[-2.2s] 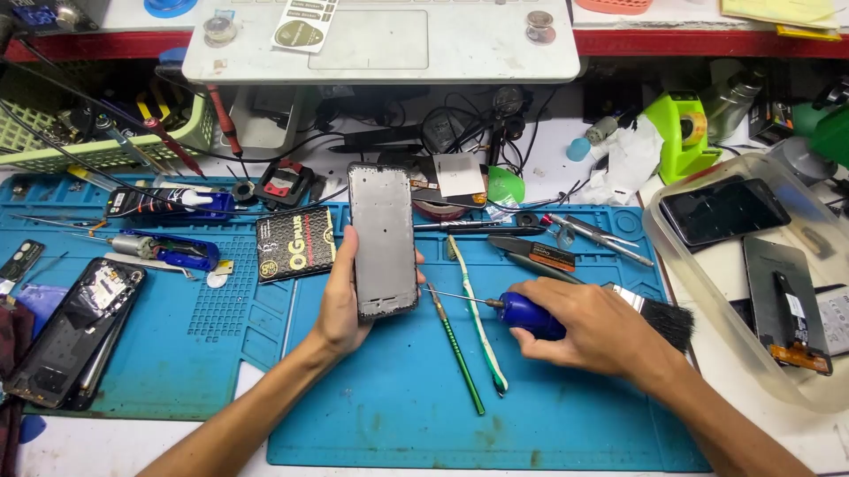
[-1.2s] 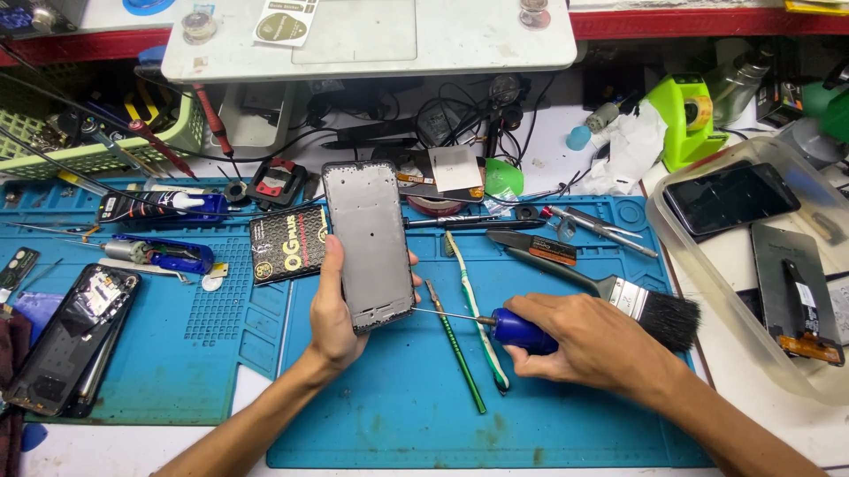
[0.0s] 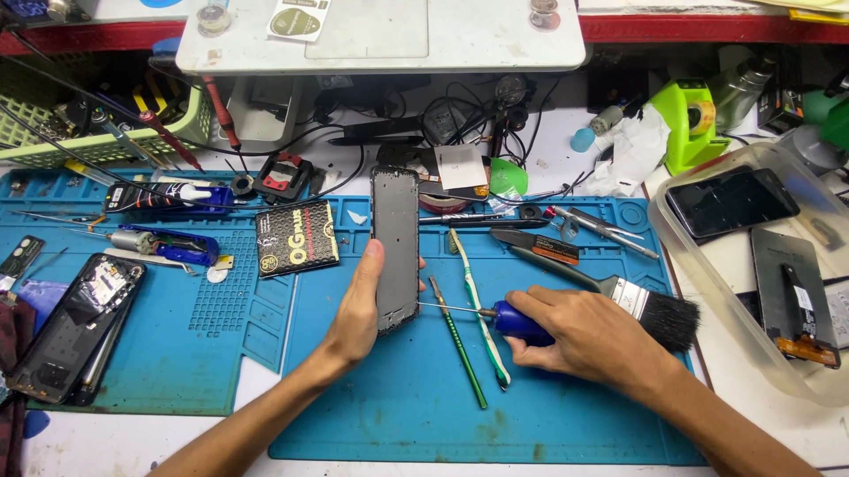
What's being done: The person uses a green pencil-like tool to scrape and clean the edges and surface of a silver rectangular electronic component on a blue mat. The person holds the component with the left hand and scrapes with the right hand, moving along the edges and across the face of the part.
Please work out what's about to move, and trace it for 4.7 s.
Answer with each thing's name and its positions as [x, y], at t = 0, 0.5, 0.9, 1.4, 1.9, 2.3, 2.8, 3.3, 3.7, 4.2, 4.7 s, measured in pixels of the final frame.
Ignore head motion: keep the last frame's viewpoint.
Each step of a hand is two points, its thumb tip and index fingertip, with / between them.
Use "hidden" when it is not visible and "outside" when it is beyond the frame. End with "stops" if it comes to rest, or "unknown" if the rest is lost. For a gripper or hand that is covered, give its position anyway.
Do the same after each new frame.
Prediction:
silver phone frame: [395, 249] [407, 257] [413, 261] [381, 245] [363, 241] [350, 240] [348, 239] [353, 232] [359, 238] stops
blue electric glue remover tool: [524, 323] [534, 308] [540, 300] [526, 322] [524, 331] [520, 335] [518, 337] [546, 292] [541, 300] stops
left hand: [370, 248]/[425, 258] [379, 246]/[437, 262] [390, 250]/[442, 269] [348, 240]/[416, 244] [325, 246]/[397, 240] [316, 247]/[382, 230] [315, 248]/[381, 228] [391, 250]/[403, 237] [421, 261]/[431, 228] [417, 267]/[425, 229] [418, 268]/[426, 232]
right hand: [507, 342]/[506, 308] [515, 327]/[516, 291] [521, 316]/[524, 280] [510, 343]/[508, 304] [504, 353]/[504, 313] [505, 358]/[505, 330] [499, 362]/[497, 329] [524, 307]/[527, 263] [519, 313]/[524, 274] [517, 317]/[523, 280] [516, 322]/[523, 286]

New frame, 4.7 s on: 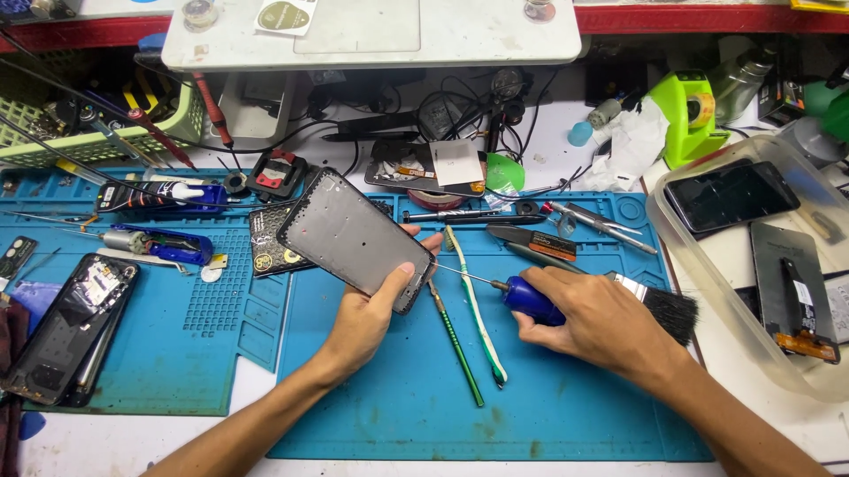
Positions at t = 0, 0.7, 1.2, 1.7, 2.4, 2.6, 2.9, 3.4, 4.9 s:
blue electric glue remover tool: [536, 301] [536, 302] [533, 309] [531, 311] [527, 317] [527, 316] [527, 317] [521, 325] [525, 317]
right hand: [511, 319]/[519, 283] [514, 319]/[521, 284] [509, 324]/[517, 293] [509, 329]/[515, 296] [507, 333]/[510, 298] [507, 334]/[509, 299] [507, 335]/[509, 299] [505, 344]/[505, 309] [509, 344]/[508, 298]

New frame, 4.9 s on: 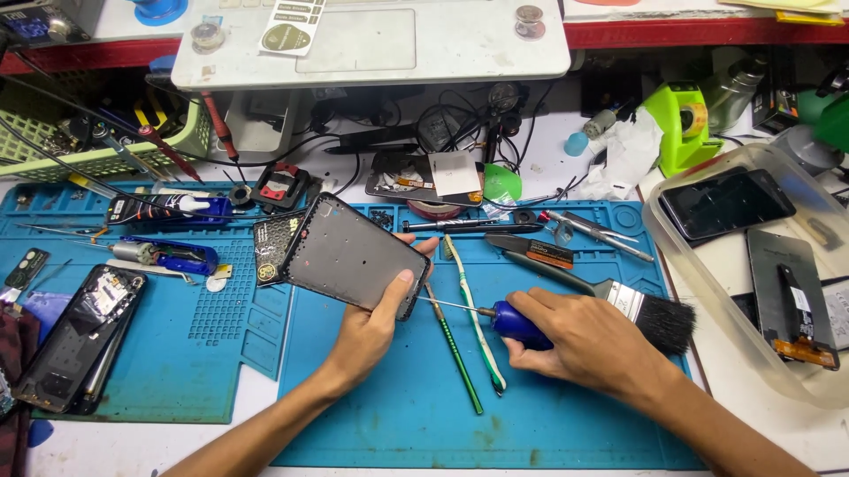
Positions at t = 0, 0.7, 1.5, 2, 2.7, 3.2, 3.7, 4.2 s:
silver phone frame: [353, 257] [353, 257] [387, 264] [391, 264] [395, 267] [363, 251] [367, 252] [379, 253]
blue electric glue remover tool: [523, 325] [521, 330] [518, 344] [520, 341] [537, 286] [547, 276] [556, 263] [563, 301]
left hand: [408, 272]/[413, 238] [407, 270]/[412, 236] [422, 304]/[447, 280] [421, 302]/[449, 282] [386, 259]/[447, 281] [382, 265]/[396, 237] [381, 264]/[370, 239] [383, 256]/[377, 225]
right hand: [507, 351]/[506, 305] [503, 356]/[502, 312] [507, 363]/[500, 327] [508, 364]/[499, 326] [516, 293]/[527, 252] [524, 281]/[546, 236] [556, 265]/[547, 227] [482, 379]/[461, 373]

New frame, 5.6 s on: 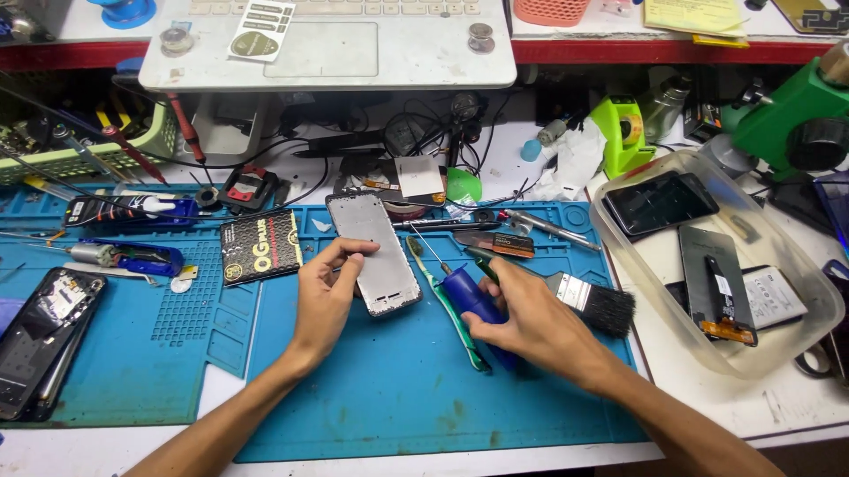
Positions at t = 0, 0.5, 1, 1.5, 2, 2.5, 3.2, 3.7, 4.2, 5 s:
silver phone frame: [374, 253] [385, 262] [393, 256] [388, 279] [362, 301] [373, 322] [387, 348] stops
blue electric glue remover tool: [479, 314] [529, 249] [538, 249] stops
green scraper knife: [488, 272] [529, 229] [477, 290] [572, 322] [476, 302] [469, 313] [461, 326] [464, 329] [467, 329] [456, 322]
green and white toothbrush: [447, 303] [447, 303] [458, 290] [476, 272] stops
left hand: [356, 258]/[377, 247] [357, 286]/[388, 270] [369, 280]/[397, 263] [387, 307]/[413, 303] [386, 312]/[426, 281] [414, 351]/[406, 283] [428, 364]/[403, 296] stops
right hand: [466, 321]/[490, 302] [525, 262]/[546, 252] [474, 319]/[491, 309] [571, 280]/[526, 335] [456, 303]/[445, 296] [448, 316]/[447, 306] [437, 327]/[444, 320] [441, 323]/[456, 325] [444, 317]/[464, 328] [434, 312]/[449, 316]

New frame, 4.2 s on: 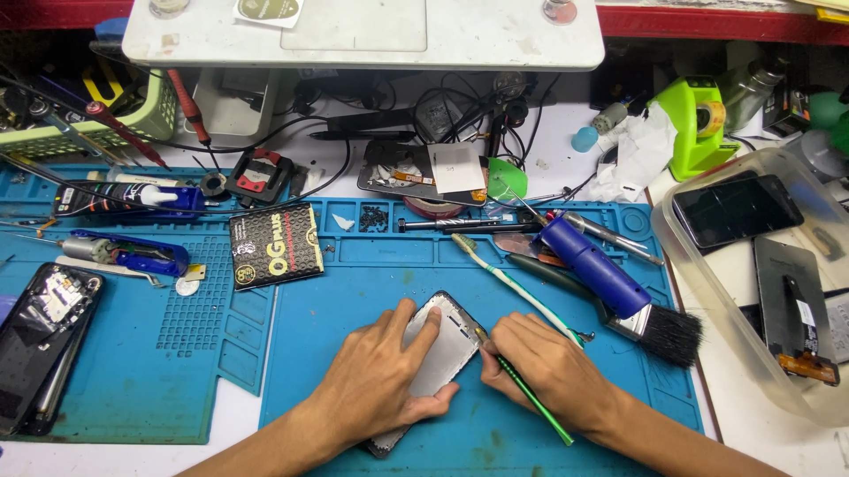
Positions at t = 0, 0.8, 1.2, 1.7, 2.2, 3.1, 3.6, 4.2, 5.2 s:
green scraper knife: [524, 386] [509, 369] [517, 376] [508, 366] [508, 363] [513, 365] [519, 372] [520, 367] [528, 382]
right hand: [483, 347]/[507, 362] [471, 339]/[489, 346] [475, 340]/[497, 352] [469, 338]/[486, 344] [467, 338]/[486, 344] [471, 342]/[492, 347] [474, 346]/[496, 352] [477, 344]/[495, 348] [485, 352]/[503, 361]

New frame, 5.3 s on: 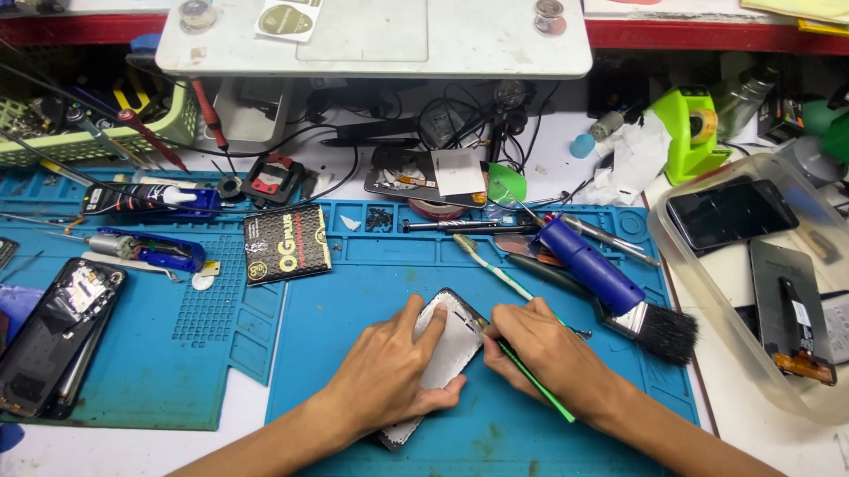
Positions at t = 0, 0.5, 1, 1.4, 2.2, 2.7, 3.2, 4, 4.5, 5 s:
green scraper knife: [527, 372] [527, 368] [508, 360] [516, 371] [513, 361] [527, 367] [536, 376] [512, 363] [508, 361] [522, 370]
right hand: [483, 343]/[503, 349] [486, 341]/[504, 347] [469, 334]/[488, 340] [477, 338]/[491, 346] [473, 333]/[487, 339] [486, 341]/[502, 347] [494, 345]/[512, 354] [472, 333]/[489, 342] [469, 331]/[490, 341] [477, 341]/[495, 344]

